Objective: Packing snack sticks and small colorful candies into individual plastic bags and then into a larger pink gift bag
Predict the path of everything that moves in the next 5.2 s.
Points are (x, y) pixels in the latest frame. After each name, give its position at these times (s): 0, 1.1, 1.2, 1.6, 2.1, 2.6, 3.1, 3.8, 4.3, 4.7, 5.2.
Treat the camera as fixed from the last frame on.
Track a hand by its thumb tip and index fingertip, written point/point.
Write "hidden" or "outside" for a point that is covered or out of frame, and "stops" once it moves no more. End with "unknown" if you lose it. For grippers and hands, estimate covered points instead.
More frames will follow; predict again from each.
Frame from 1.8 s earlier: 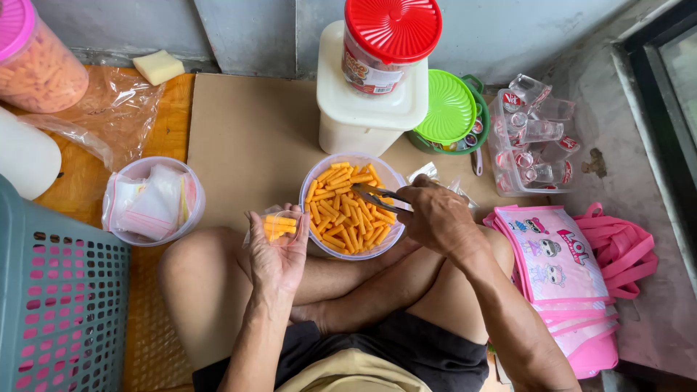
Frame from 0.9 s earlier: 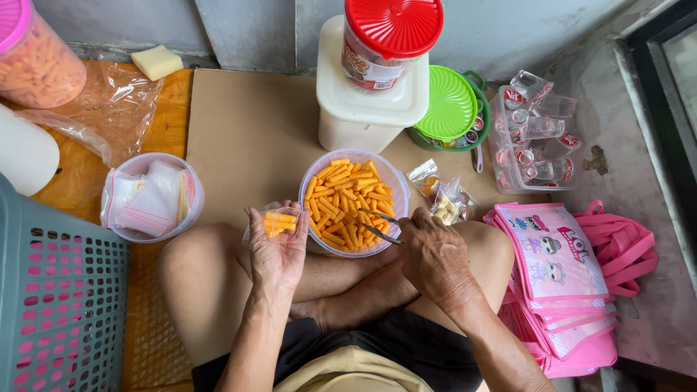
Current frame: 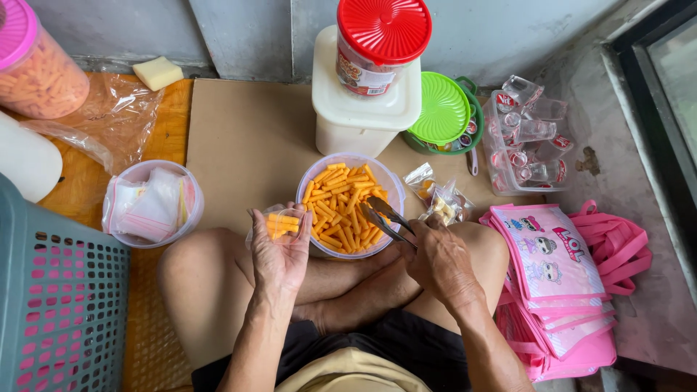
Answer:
metal tongs: (394, 224) (385, 206) (377, 222) (363, 237) (363, 199) (423, 185) (424, 173) (413, 198) (396, 210) (393, 202) (386, 225)
small clear zip bag of snack sticks: (281, 225) (276, 224) (281, 222) (297, 224) (305, 219) (343, 221) (341, 222) (334, 222) (322, 232) (300, 223) (295, 223)
orange snack stick: hidden (338, 201) (327, 202) (309, 223) hidden hidden hidden hidden hidden hidden hidden
left hand: (252, 209)/(281, 205) (246, 209)/(275, 203) (251, 207)/(280, 203) (282, 211)/(300, 203) (272, 201)/(303, 195) (287, 211)/(328, 195) (329, 215)/(326, 199) (319, 212)/(311, 204) (295, 220)/(306, 187) (253, 217)/(280, 187) (270, 219)/(277, 186)
right hand: (401, 248)/(409, 228) (406, 224)/(394, 201) (399, 244)/(386, 218) (372, 246)/(368, 235) (381, 235)/(375, 203) (374, 211)/(380, 210) (387, 204)/(392, 200) (370, 220)/(374, 218) (359, 233)/(360, 229) (395, 246)/(408, 192) (388, 254)/(395, 219)

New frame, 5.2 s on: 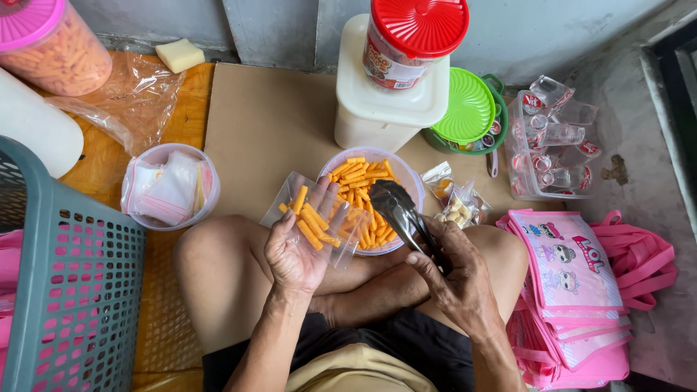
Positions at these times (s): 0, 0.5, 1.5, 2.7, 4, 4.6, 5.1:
metal tongs: (409, 226) (430, 220) (371, 209) (367, 232) (386, 234) (391, 230) (383, 248)
small clear zip bag of snack sticks: (316, 219) (299, 214) (279, 215) (291, 214) (290, 217) (289, 218) (300, 218)
left hand: (292, 213)/(300, 180) (218, 222)/(284, 178) (202, 225)/(264, 180) (266, 202)/(281, 192) (255, 206)/(273, 194) (257, 208)/(276, 196) (275, 205)/(288, 192)
right hand: (411, 257)/(418, 221) (436, 259)/(431, 222) (391, 220)/(394, 204) (385, 254)/(384, 225) (396, 259)/(406, 237) (407, 256)/(413, 235) (406, 270)/(399, 240)

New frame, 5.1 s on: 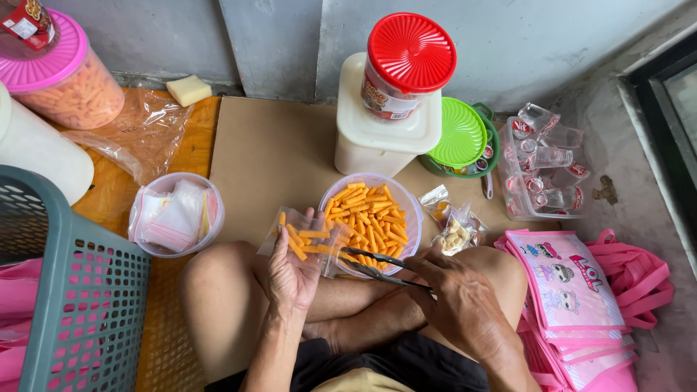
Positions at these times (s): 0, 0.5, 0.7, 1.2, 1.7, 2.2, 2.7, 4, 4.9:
metal tongs: (387, 269) (382, 274) (406, 229) (389, 229) (419, 237) (470, 208) (476, 217) (461, 214) (370, 240)
small clear zip bag of snack sticks: (305, 242) (302, 242) (303, 238) (328, 244) (325, 242) (326, 238) (327, 234) (325, 237) (288, 235)
left hand: (282, 229)/(293, 216) (277, 233)/(292, 215) (292, 232)/(289, 213) (322, 241)/(317, 216) (321, 238)/(313, 213) (297, 233)/(311, 209) (307, 230)/(313, 208) (313, 231)/(312, 209) (267, 228)/(276, 211)
right hand: (409, 290)/(401, 261) (401, 297)/(394, 261) (423, 265)/(407, 255) (360, 252)/(366, 253) (397, 260)/(400, 259) (476, 220)/(450, 218) (498, 218)/(454, 215) (476, 218)/(447, 221) (388, 259)/(396, 250)

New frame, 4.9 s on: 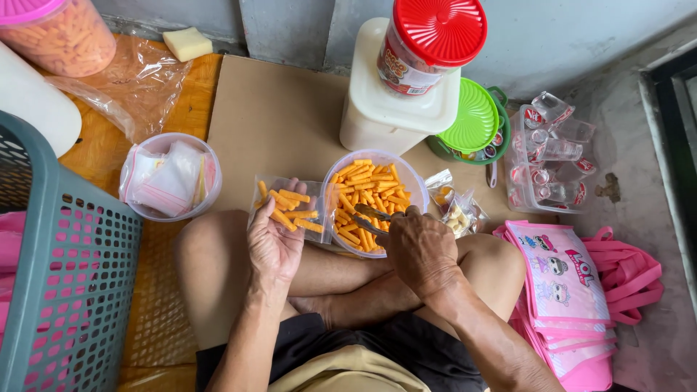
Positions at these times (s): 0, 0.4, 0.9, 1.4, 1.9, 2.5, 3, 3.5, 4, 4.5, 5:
metal tongs: (377, 221) (380, 221) (407, 235) (386, 226) (395, 216) (406, 197) (527, 150) (524, 137) (594, 157) (455, 186) (425, 194)
small clear zip bag of snack sticks: (291, 209) (287, 209) (292, 212) (308, 214) (316, 215) (299, 211) (246, 200) (247, 199) (253, 199) (254, 205) (256, 205)
round green ribbed lid: (467, 113) (467, 113) (467, 113) (467, 113) (467, 113) (467, 113) (469, 118) (473, 119) (505, 128) (380, 203) (378, 205)
left hand: (270, 200)/(279, 183) (268, 200)/(276, 184) (280, 195)/(284, 193) (300, 203)/(300, 196) (308, 208)/(311, 197) (283, 204)/(288, 198) (226, 196)/(241, 179) (233, 199)/(242, 186) (240, 197)/(248, 179) stops
right hand: (393, 241)/(402, 233) (398, 238)/(405, 227) (417, 262)/(439, 242) (399, 250)/(418, 229) (397, 247)/(424, 212) (405, 223)/(418, 203) (485, 149)/(485, 156) (486, 156)/(478, 159) (541, 178)/(541, 183) (444, 216)/(446, 214) (406, 222)/(436, 202)

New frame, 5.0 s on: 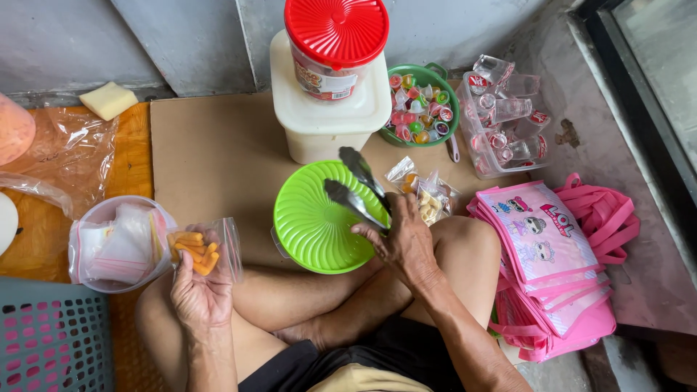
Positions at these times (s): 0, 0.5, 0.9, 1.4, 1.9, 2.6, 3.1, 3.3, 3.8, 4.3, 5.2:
metal tongs: (365, 198) (313, 214) (318, 216) (335, 217) (347, 214) (419, 109) (422, 118) stops
small clear zip bag of snack sticks: (204, 252) (203, 252) (203, 252) (204, 252) (203, 251) (208, 250) (209, 246) (200, 249) (209, 254) (293, 228) (308, 239)
clear round tub of orange snack sticks: (330, 225) (330, 225) (330, 225) (330, 225) (330, 225) (330, 225) (330, 225) (310, 218) (204, 148) stops
round green ribbed lid: (331, 217) (330, 218) (329, 218) (330, 217) (330, 217) (330, 217) (330, 217) (308, 211) (187, 117) stops
left hand: (185, 254)/(190, 230) (186, 253)/(190, 229) (184, 254)/(189, 231) (184, 252)/(189, 229) (184, 251)/(188, 228) (189, 251)/(193, 228) (190, 247)/(194, 224) (182, 252)/(185, 227) (191, 257)/(193, 236) (271, 245)/(261, 231) (300, 234)/(287, 213)
right hand: (356, 230)/(384, 200) (328, 242)/(337, 206) (324, 244)/(342, 195) (339, 274)/(367, 198) (384, 244)/(379, 223) (436, 121)/(435, 127) (381, 202)/(384, 192) (340, 222)/(338, 220) (255, 154)/(251, 168) (324, 225)/(318, 220) (325, 225)/(326, 224)

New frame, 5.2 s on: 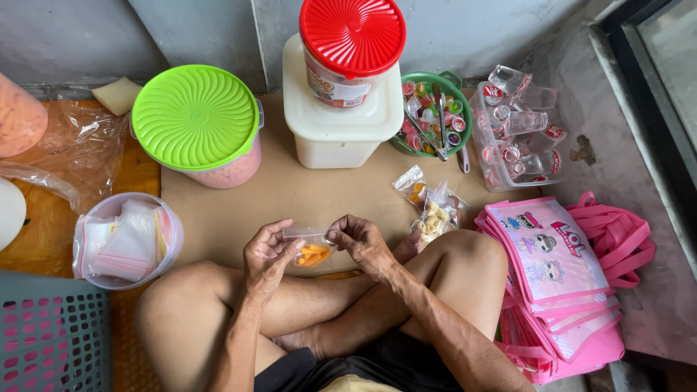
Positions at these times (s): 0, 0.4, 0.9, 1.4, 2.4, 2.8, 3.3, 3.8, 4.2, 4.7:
small clear zip bag of snack sticks: (310, 247) (308, 254) (316, 258) (316, 261) (316, 256) (308, 250) (311, 253) (317, 247) (317, 244) (314, 254)
left hand: (303, 242)/(291, 219) (305, 242)/(290, 219) (312, 248)/(298, 221) (314, 254)/(302, 225) (305, 253)/(293, 227) (302, 251)/(290, 227) (311, 254)/(300, 227) (305, 248)/(289, 224) (297, 246)/(292, 236) (305, 251)/(300, 234)
right hand: (329, 234)/(330, 233) (319, 247)/(322, 243) (322, 243)/(323, 243) (319, 248)/(321, 249) (325, 248)/(328, 247) (371, 281)/(377, 262) (316, 254)/(315, 248) (326, 234)/(329, 235) (335, 237)/(336, 239) (316, 248)/(319, 246)

